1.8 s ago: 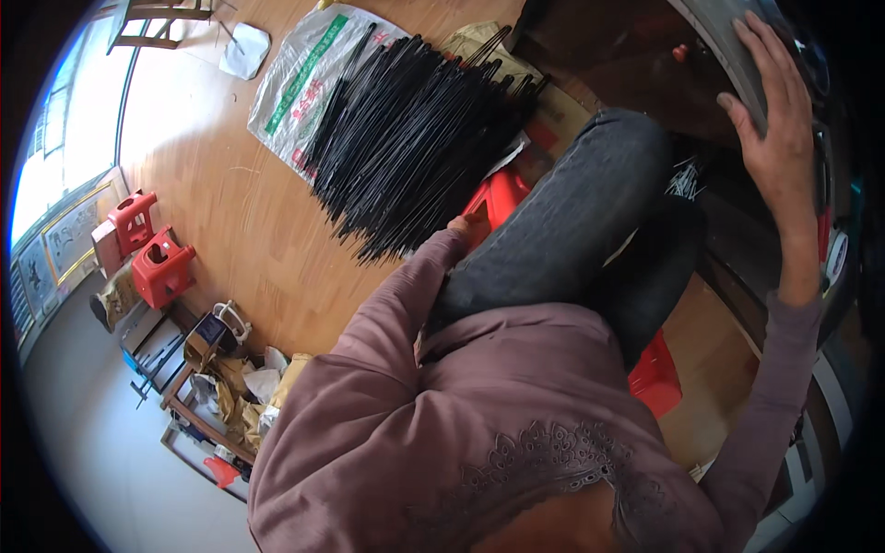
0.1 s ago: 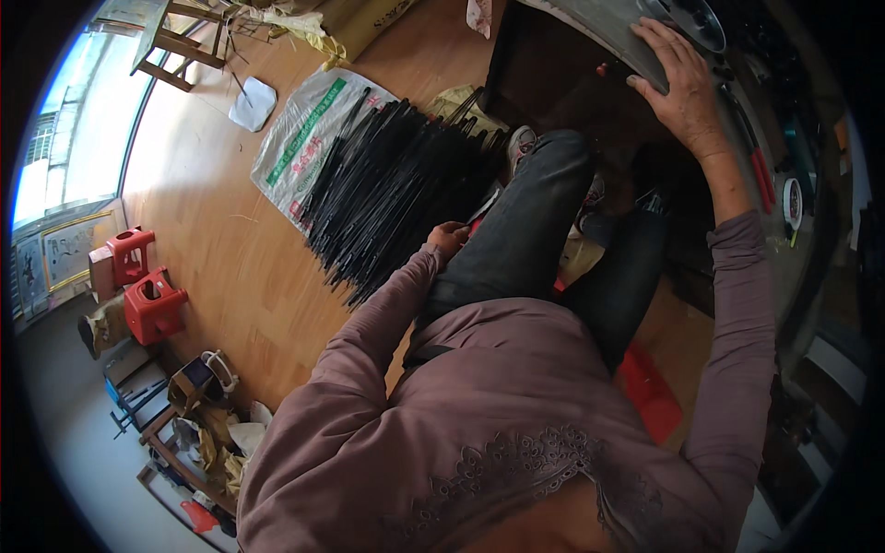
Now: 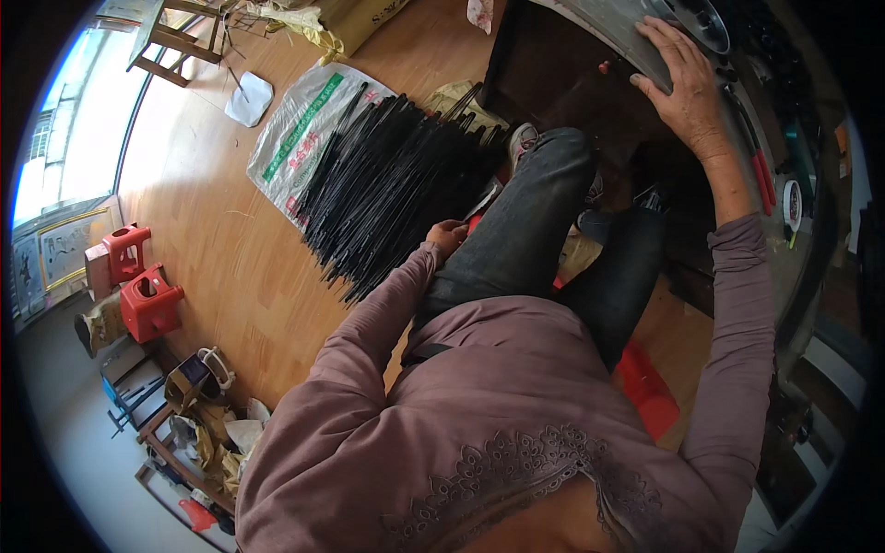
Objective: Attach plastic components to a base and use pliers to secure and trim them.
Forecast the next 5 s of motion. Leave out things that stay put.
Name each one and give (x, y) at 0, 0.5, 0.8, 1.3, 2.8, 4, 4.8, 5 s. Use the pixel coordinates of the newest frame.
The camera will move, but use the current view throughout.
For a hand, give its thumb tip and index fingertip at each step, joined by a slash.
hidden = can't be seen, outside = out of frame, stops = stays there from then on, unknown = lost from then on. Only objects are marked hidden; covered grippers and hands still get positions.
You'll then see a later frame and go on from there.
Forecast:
bundle of black umbrella ribs: hidden hidden hidden hidden (858, 313) (847, 165) (838, 152) (846, 165)
red-handled pliers: (755, 155) (755, 155) (755, 155) (755, 155) (755, 155) (772, 206) (762, 209) (762, 209)
left hand: (468, 225)/(467, 225) (477, 211)/(476, 210) (549, 190)/(552, 178) (568, 268)/(572, 261) (768, 268)/(752, 262) unknown
right hand: (640, 73)/(640, 23) (641, 72)/(649, 23) (607, 75)/(623, 30) (802, 211)/(812, 211) unknown

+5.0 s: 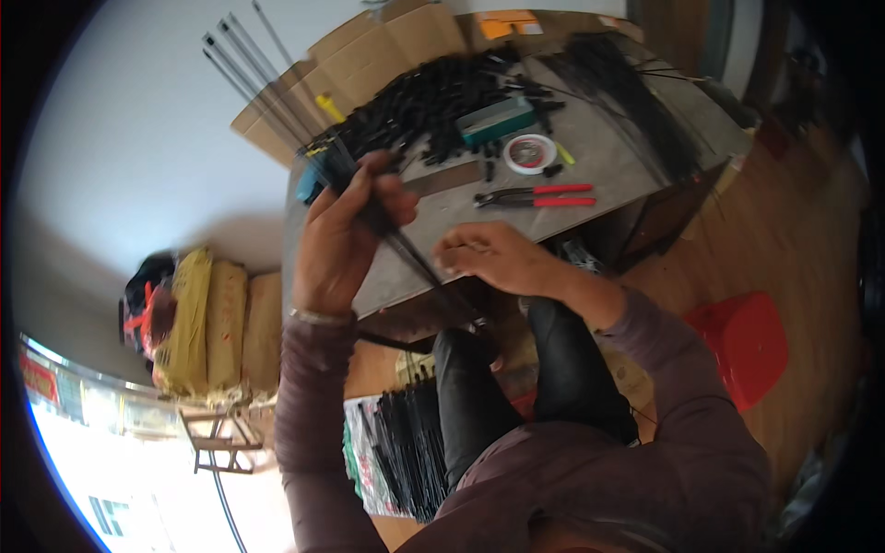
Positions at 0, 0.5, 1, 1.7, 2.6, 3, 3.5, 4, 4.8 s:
bundle of black umbrella ribs: (371, 210) (396, 198) (413, 182) (408, 180) (418, 229) (430, 217) (423, 245) (402, 237) (411, 242)
single black umbrella rib: hidden hidden (606, 113) (465, 226) hidden hidden hidden hidden hidden
left hand: (358, 177)/(382, 158) (393, 182)/(408, 162) (406, 154)/(427, 144) (396, 142)/(418, 141) (434, 246)/(448, 238) (456, 244)/(465, 238) (465, 297)/(447, 243) (388, 213)/(396, 196) (395, 215)/(404, 201)
right hand: (449, 250)/(441, 251) (606, 107)/(608, 106) (600, 112)/(606, 116) (476, 217)/(475, 241) (419, 164)/(395, 142) (396, 149)/(379, 154) (396, 242)/(386, 246) (426, 248)/(409, 236) (428, 197)/(441, 190)

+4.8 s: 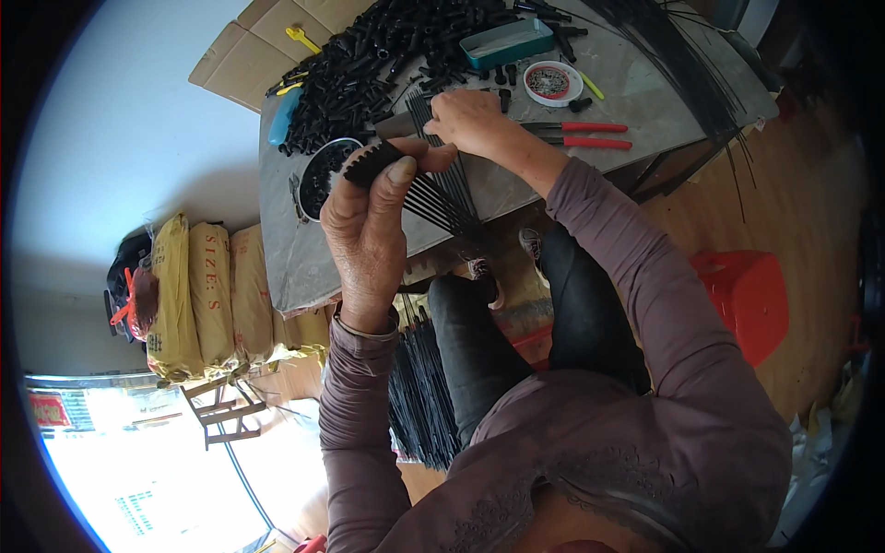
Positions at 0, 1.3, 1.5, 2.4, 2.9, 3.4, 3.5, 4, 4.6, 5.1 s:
bundle of black umbrella ribs: (429, 200) (430, 187) (426, 191) (435, 197) (436, 203) (431, 209) (436, 208) (435, 205) (438, 191) (474, 183)
thin silver wire: hidden hidden hidden (432, 118) (428, 123) (417, 126) (421, 130) hidden hidden (506, 105)
left hand: (404, 165)/(415, 144) (418, 157)/(432, 136) (416, 149)/(431, 126) (428, 145)/(444, 125) (432, 149)/(449, 128) (436, 152)/(441, 123) (443, 156)/(444, 124) (452, 173)/(446, 149) (495, 226)/(480, 164) (507, 228)/(461, 151)
right hand: (429, 129)/(444, 120) (501, 40)/(498, 38) (507, 31)/(505, 29) (446, 114)/(439, 105) (440, 131)/(437, 114) (426, 156)/(437, 110) (419, 172)/(432, 116) (392, 196)/(395, 125) (348, 143)/(352, 120) (507, 48)/(507, 46)

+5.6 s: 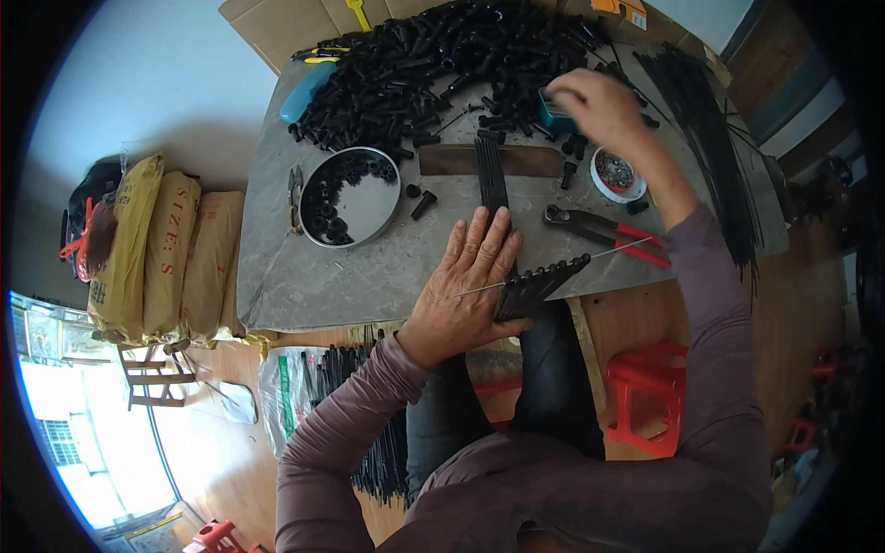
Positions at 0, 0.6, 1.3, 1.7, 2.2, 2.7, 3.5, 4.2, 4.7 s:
thin silver wire: (553, 270) (568, 325) (573, 326) (575, 327) (579, 324) (584, 322) (597, 308) (604, 287) (598, 291)
thin silver wire: (556, 102) (515, 139) (511, 140) (506, 141) (510, 141) (507, 141) (504, 140) (502, 135) (498, 143)
right hand: (560, 93)/(560, 93) (532, 143)/(523, 140) (533, 143)/(523, 137) (530, 142)/(520, 136) (533, 145)/(522, 139) (533, 143)/(522, 138) (519, 134)/(518, 133) (514, 134)/(512, 124) (568, 82)/(570, 79)

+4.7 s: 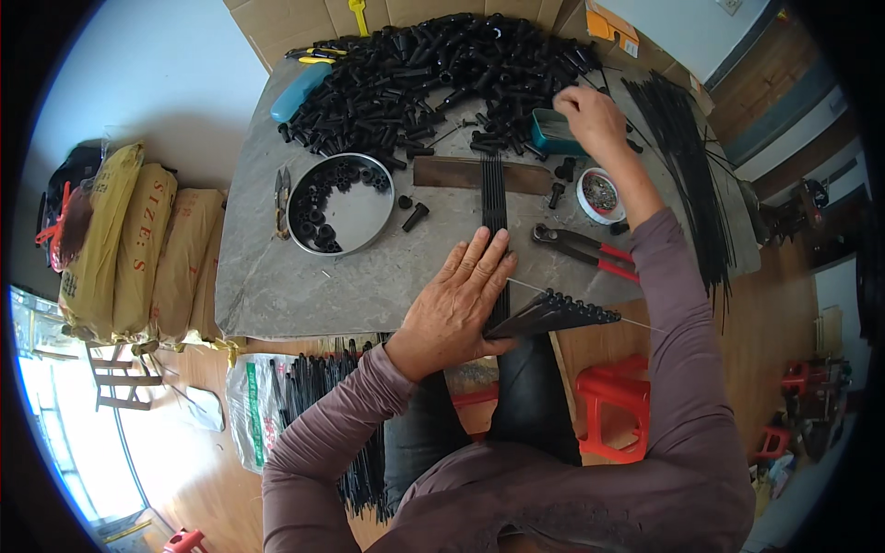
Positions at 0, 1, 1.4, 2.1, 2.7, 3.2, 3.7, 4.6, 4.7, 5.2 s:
bundle of black umbrella ribs: (501, 270) (500, 275) (499, 275) (499, 274) (498, 273) (501, 277) (271, 284) (464, 454) (457, 437) (470, 341)
thin silver wire: (581, 306) (567, 346) (562, 344) (566, 340) (574, 336) (578, 320) hidden hidden hidden hidden
left hand: (510, 343)/(515, 255) (501, 360)/(516, 265) (490, 362)/(518, 263) (495, 360)/(517, 264) (503, 355)/(517, 264) (509, 349)/(518, 263) (408, 307)/(437, 220) (480, 446)/(478, 449) (491, 413)/(490, 410) (495, 384)/(500, 379)
right hand: (559, 105)/(561, 102) (570, 166)/(561, 165) (569, 167)/(557, 167) (560, 165)/(550, 165) (547, 163)/(539, 163) (533, 147)/(520, 133) (485, 280)/(470, 251) (486, 457)/(467, 424) (508, 492)/(479, 473) (455, 431)/(454, 426)

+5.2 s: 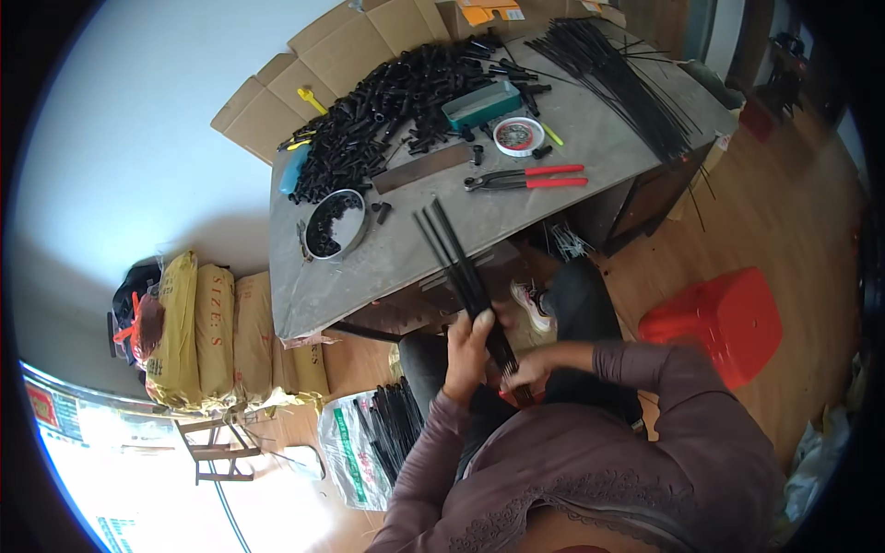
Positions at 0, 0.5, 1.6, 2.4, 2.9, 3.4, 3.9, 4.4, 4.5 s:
bundle of black umbrella ribs: (473, 297) (480, 333) (517, 364) (511, 360) (518, 350) (512, 319) (524, 318) (525, 321) (525, 327)
thin silver wire: hidden hidden (488, 292) (492, 290) (510, 291) (504, 278) stops
black plastic umbrella runner: hidden hidden hidden hidden hidden hidden (382, 137) (417, 123) (410, 127)
left hand: (488, 315)/(497, 314) (474, 322)/(485, 312) (497, 303)/(505, 282) (496, 304)/(507, 285) (510, 309)/(517, 284) (394, 128)/(388, 124) (383, 118)/(386, 115) (427, 130)/(412, 130) (418, 127)/(410, 134)
right hand: (498, 390)/(499, 389) (524, 419)/(527, 417) (519, 277)/(524, 273) (524, 283)/(517, 278) (499, 331)/(487, 327) (498, 304)/(486, 306) (505, 301)/(492, 303) (504, 301)/(488, 306) (506, 304)/(488, 310)

